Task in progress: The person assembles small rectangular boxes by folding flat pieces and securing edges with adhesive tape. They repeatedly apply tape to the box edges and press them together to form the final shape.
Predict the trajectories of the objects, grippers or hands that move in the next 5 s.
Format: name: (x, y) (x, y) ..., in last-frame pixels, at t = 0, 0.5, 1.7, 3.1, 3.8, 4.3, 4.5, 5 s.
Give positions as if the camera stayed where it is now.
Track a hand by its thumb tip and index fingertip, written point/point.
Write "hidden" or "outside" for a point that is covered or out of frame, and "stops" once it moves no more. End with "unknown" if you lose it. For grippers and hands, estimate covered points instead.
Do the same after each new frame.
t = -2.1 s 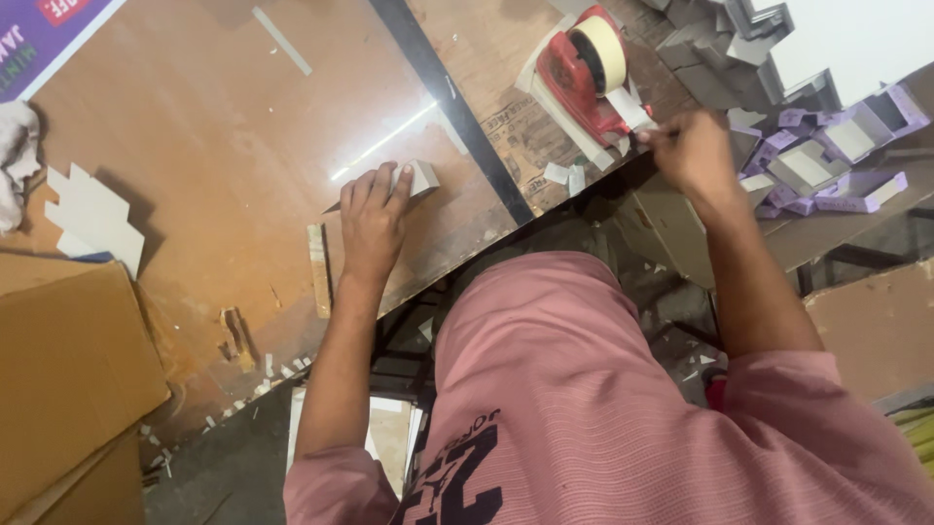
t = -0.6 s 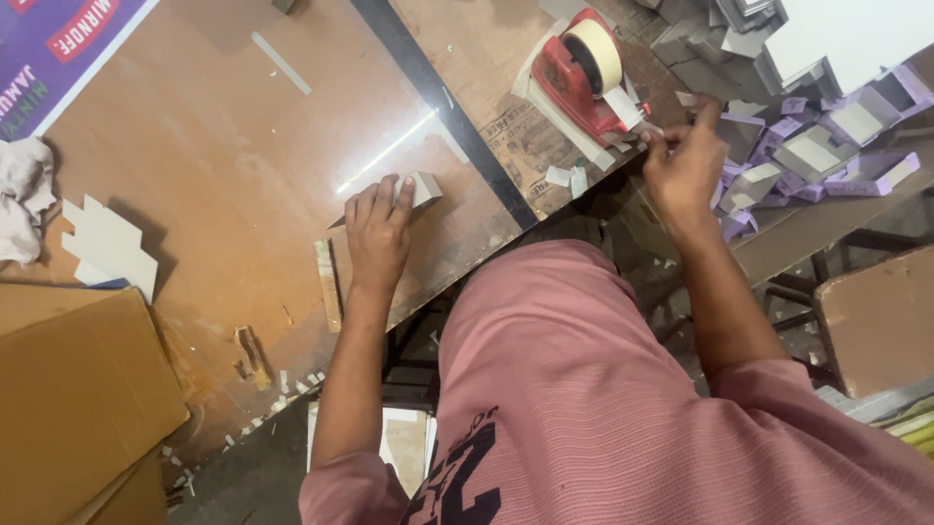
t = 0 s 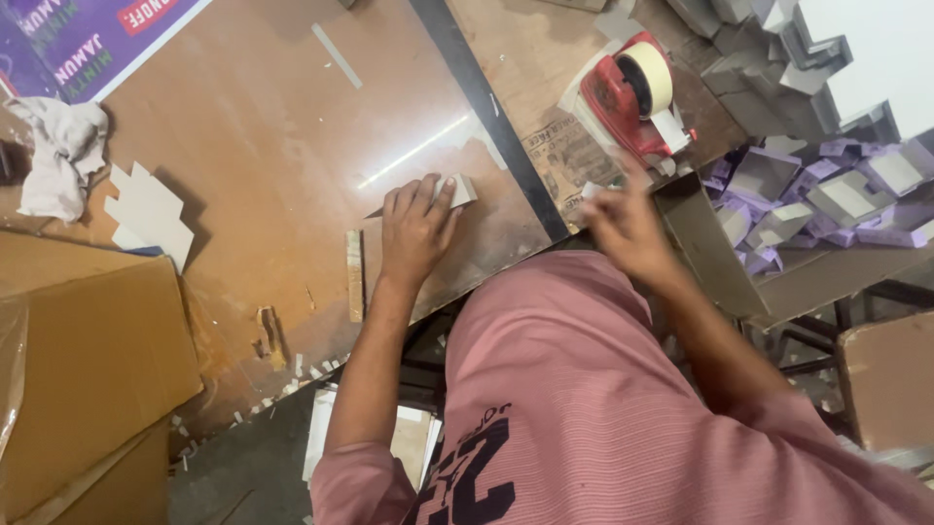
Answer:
small grey cardboard box: (435, 195) (437, 192) (436, 191) (454, 190) (475, 206) (481, 203) stops
short piece of adhesive tape: (593, 191) (460, 180) hidden hidden hidden hidden hidden hidden
left hand: (456, 209)/(450, 179) (455, 209)/(446, 180) (455, 205)/(438, 172) (462, 204)/(432, 167) (488, 186)/(468, 203) (491, 175)/(471, 199) stops
right hand: (589, 210)/(617, 153) (464, 178)/(456, 122) (455, 159)/(473, 108) (480, 223)/(496, 155) (500, 218)/(497, 162) (493, 209)/(478, 151) (494, 208)/(481, 150) (505, 179)/(500, 161)

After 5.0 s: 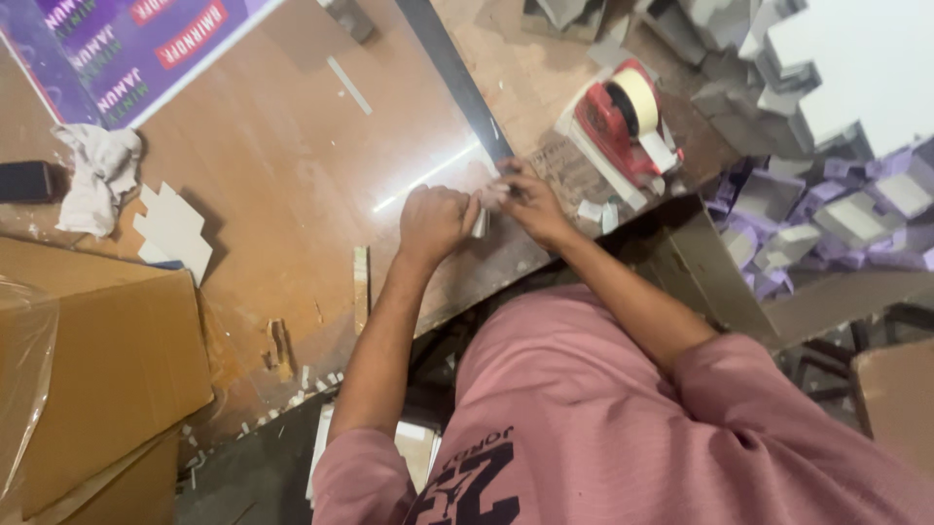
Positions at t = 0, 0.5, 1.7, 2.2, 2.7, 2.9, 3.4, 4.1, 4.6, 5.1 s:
small grey cardboard box: (474, 219) (476, 222) (472, 216) (473, 225) (472, 220) (441, 199) (459, 211) (462, 218) stops
left hand: (481, 196)/(462, 216) (479, 195)/(460, 217) (477, 191)/(472, 214) (487, 197)/(465, 217) (486, 201)/(461, 219) (487, 234)/(465, 242) (466, 225)/(455, 190) (482, 233)/(462, 196) stops
right hand: (496, 201)/(492, 184) (497, 230)/(500, 176) (476, 223)/(475, 208) (485, 232)/(477, 230) (497, 206)/(495, 201) (481, 212)/(475, 184) (492, 224)/(468, 195) (549, 208)/(546, 191) (665, 141)/(665, 167) (703, 187)/(709, 181)

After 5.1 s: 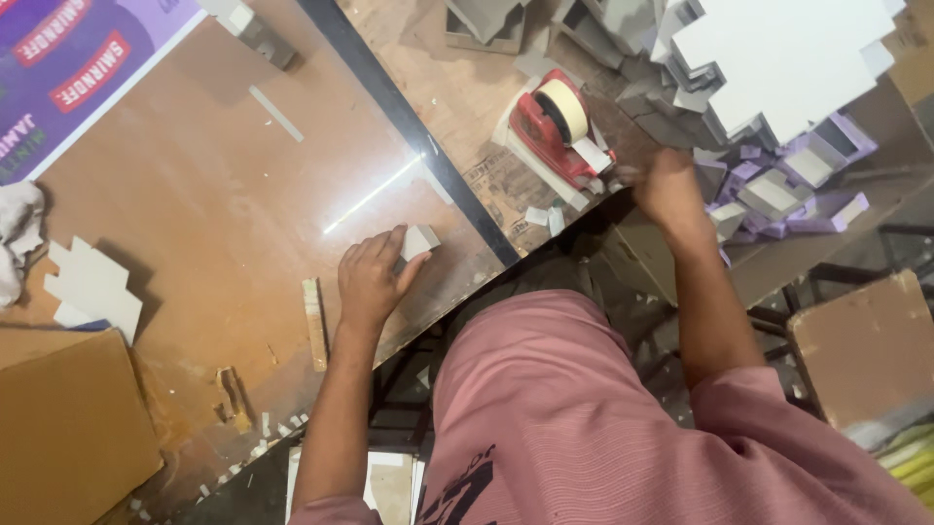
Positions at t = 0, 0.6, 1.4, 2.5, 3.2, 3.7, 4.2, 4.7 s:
short piece of adhesive tape: hidden hidden (592, 141) (609, 167) (445, 252) (411, 241) (409, 238) hidden
left hand: (428, 252)/(401, 223) (427, 256)/(399, 228) (428, 257)/(398, 229) (427, 260)/(396, 232) (421, 257)/(392, 231) (422, 259)/(392, 231) (421, 259)/(391, 237) (422, 259)/(390, 239)
right hand: (630, 169)/(635, 163) (592, 139)/(621, 91) (598, 142)/(631, 114) (617, 167)/(649, 143) (454, 247)/(445, 191) (412, 237)/(396, 182) (406, 254)/(395, 195) (422, 231)/(412, 217)

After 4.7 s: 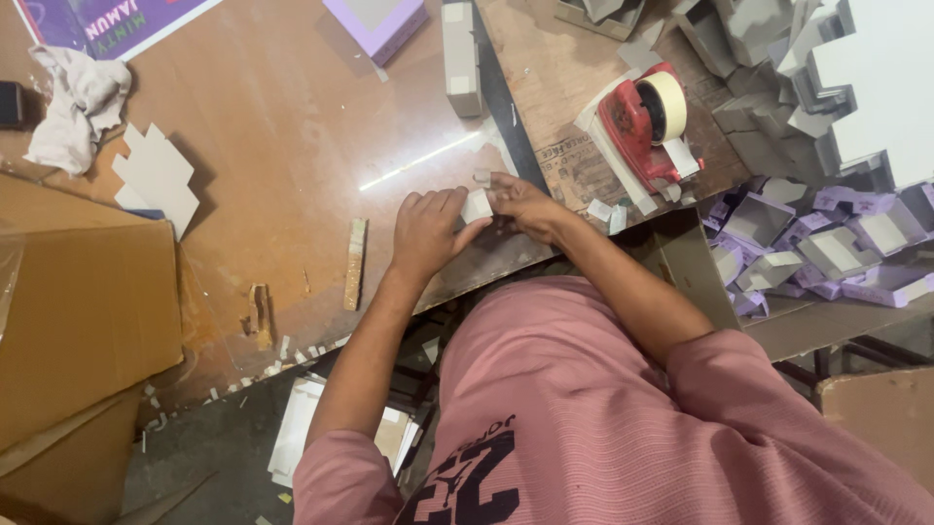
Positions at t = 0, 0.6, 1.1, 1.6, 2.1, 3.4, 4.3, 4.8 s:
small grey cardboard box: (466, 207) (462, 236) (475, 225) (484, 223) (486, 221) (475, 222) (440, 243) (449, 248)
left hand: (487, 222)/(462, 193) (458, 207)/(424, 191) (477, 222)/(471, 214) (481, 230)/(478, 224) (481, 230)/(478, 226) (475, 215)/(481, 220) (481, 266)/(482, 232) (486, 270)/(484, 226)
right hand: (488, 196)/(479, 180) (489, 279)/(486, 194) (487, 247)/(474, 176) (488, 248)/(457, 178) (489, 249)/(458, 184) (479, 240)/(479, 228) (491, 251)/(488, 247) (501, 244)/(489, 240)

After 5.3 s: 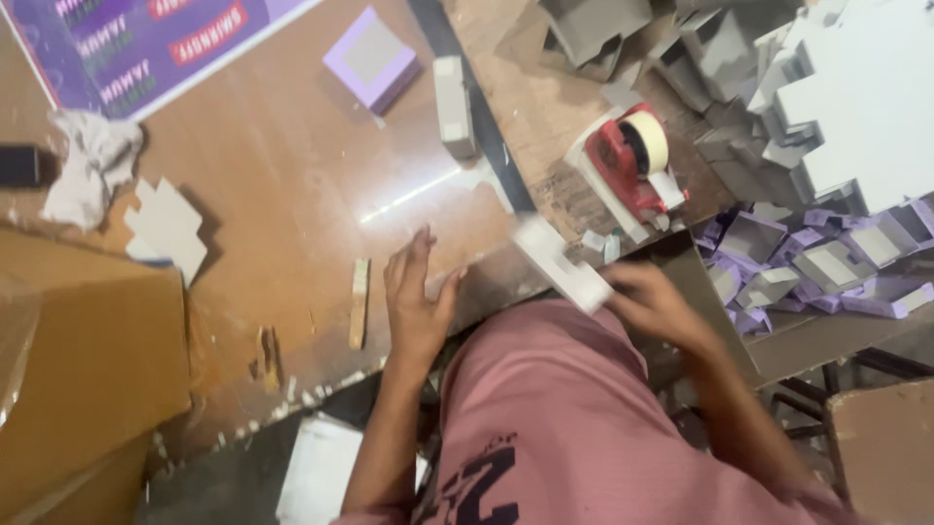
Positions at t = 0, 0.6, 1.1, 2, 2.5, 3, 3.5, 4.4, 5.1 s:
small grey cardboard box: (560, 262) (727, 285) stops
small grey cardboard box: (454, 106) (454, 106) (441, 115) (910, 290) (776, 295) stops
small purple printed box: (371, 60) (371, 60) (371, 60) (370, 47) (414, 107) (385, 278) (383, 294) (380, 286) (367, 288)
flat wooden stick: (359, 303) (359, 303) (359, 303) (359, 303) (359, 303) (359, 303) (350, 318) (364, 285) (378, 310)
left hand: (460, 277)/(426, 235) (462, 224)/(446, 202) (432, 132)/(386, 106) (408, 88)/(344, 15) (416, 120)/(361, 100) (406, 279)/(374, 268) (346, 321)/(330, 321) (372, 312)/(358, 277) (372, 318)/(362, 295)
right hand: (612, 303)/(597, 294) (692, 261)/(705, 248) (645, 217)/(654, 212) (852, 335)/(842, 330) (578, 270)/(592, 231) (439, 285)/(429, 275) (441, 287)/(428, 281) (428, 281)/(416, 279) (428, 299)/(411, 288)

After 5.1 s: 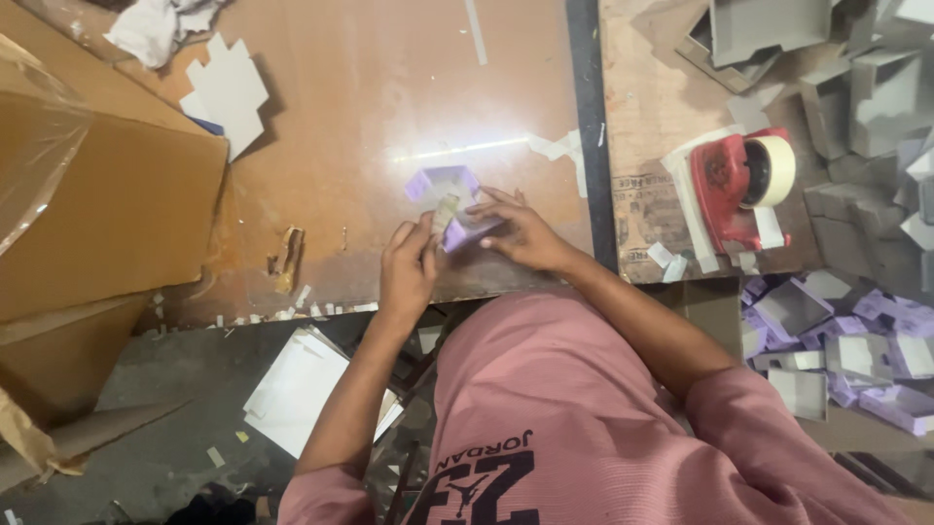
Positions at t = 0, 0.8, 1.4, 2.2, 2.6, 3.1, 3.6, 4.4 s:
small purple printed box: (455, 204) (473, 184) (470, 172) (463, 196) (467, 195) stops
flat wooden stick: (433, 233) (427, 176) (442, 218) (431, 202) (427, 184) (469, 222) (464, 207) (424, 139)
left hand: (433, 238)/(434, 210) (433, 184)/(428, 151) (441, 214)/(439, 186) (430, 214)/(434, 177) (425, 204)/(431, 169) (458, 234)/(470, 199) (452, 211)/(465, 177) (442, 149)/(456, 135)
right hand: (486, 245)/(476, 226) (495, 210)/(485, 211) (493, 222)/(483, 209) (491, 221)/(479, 211) (497, 210)/(483, 209) (495, 220)/(480, 203) (497, 214)/(483, 209) (476, 235)/(513, 159)

